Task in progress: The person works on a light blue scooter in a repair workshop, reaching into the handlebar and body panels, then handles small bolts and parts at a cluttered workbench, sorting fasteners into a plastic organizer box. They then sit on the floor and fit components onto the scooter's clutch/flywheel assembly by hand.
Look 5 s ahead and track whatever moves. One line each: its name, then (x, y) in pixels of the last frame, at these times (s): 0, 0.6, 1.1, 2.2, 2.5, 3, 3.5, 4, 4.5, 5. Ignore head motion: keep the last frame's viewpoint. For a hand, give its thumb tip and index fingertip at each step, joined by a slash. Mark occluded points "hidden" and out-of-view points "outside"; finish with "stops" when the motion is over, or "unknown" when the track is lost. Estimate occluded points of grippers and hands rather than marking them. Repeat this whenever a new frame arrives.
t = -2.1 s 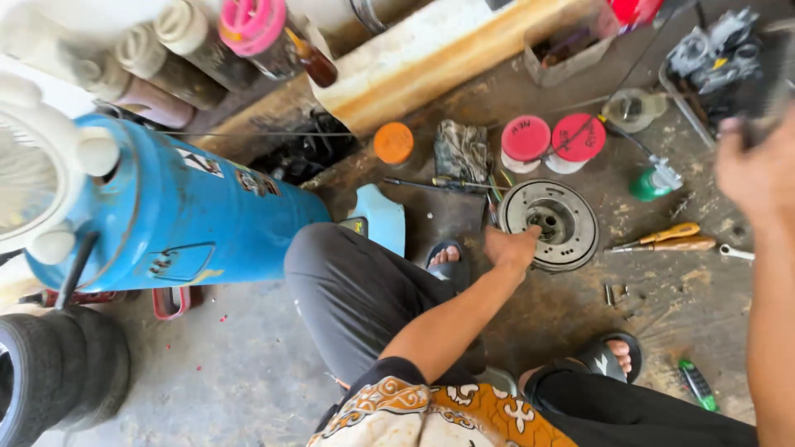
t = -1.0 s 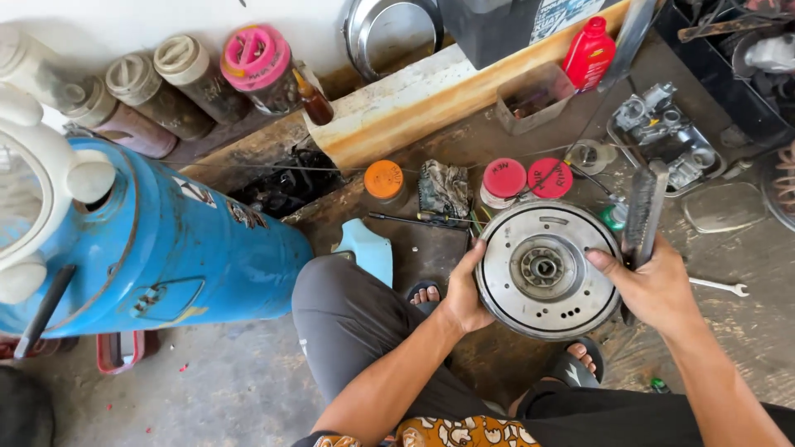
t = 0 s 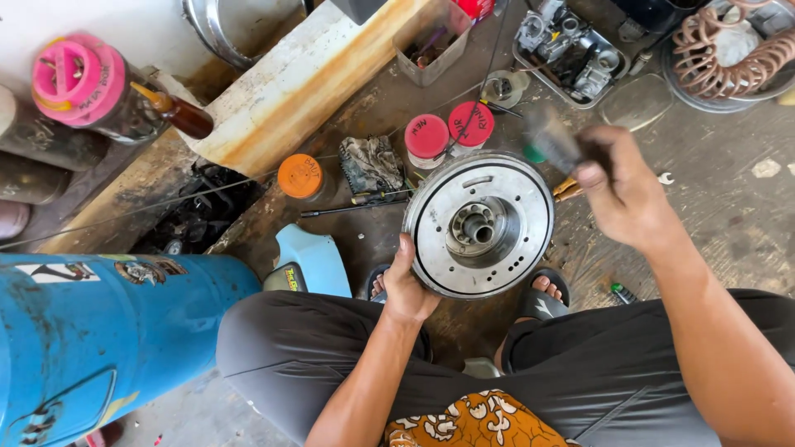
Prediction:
round metal flywheel: (478, 225) (478, 243) (480, 252) (464, 252) (467, 253) (466, 259) (463, 257) (460, 249) (455, 243) (472, 253)
wooden wire brush: (565, 151) (527, 174) (519, 189) (512, 190) (515, 189) (500, 201) (510, 192) (531, 183) (514, 183) (512, 187)
left hand: (402, 239)/(440, 214) (427, 240)/(447, 234) (468, 266)/(464, 250) (451, 278)/(444, 244) (458, 282)/(451, 250) (458, 283)/(449, 246) (451, 283)/(443, 231) (433, 282)/(437, 236) (424, 279)/(421, 237) (448, 272)/(426, 236)
right hand: (580, 164)/(580, 144) (542, 185)/(532, 154) (543, 200)/(507, 173) (523, 201)/(499, 179) (524, 198)/(507, 174) (510, 201)/(495, 176) (518, 198)/(505, 174) (541, 195)/(530, 168) (514, 191)/(510, 180) (516, 194)/(511, 189)

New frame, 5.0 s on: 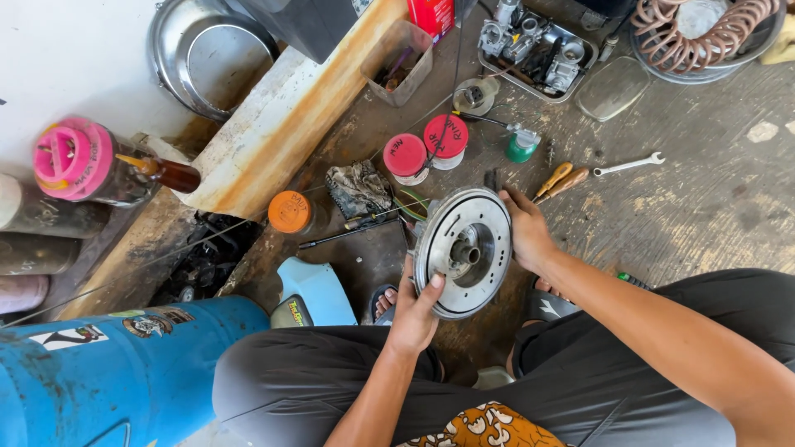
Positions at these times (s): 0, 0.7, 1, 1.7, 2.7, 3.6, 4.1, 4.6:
round metal flywheel: (463, 253) (468, 269) (465, 264) (455, 263) (464, 279) (453, 271) (455, 277) (454, 278)
wooden wire brush: (493, 183) (484, 188) (495, 165) (499, 200) (481, 201) (473, 214) (465, 220) (484, 208)
left hand: (439, 277)/(417, 244) (434, 268)/(445, 260) (451, 287)/(444, 258) (446, 288)/(430, 276) (449, 310)/(440, 266) (449, 304)/(436, 249) (450, 313)/(436, 254) (451, 323)/(438, 266)
right hand: (496, 189)/(494, 184) (491, 197)/(482, 182) (501, 173)/(485, 148) (463, 226)/(443, 192) (486, 213)/(461, 185) (473, 225)/(452, 194) (470, 238)/(448, 205) (481, 224)/(463, 200)

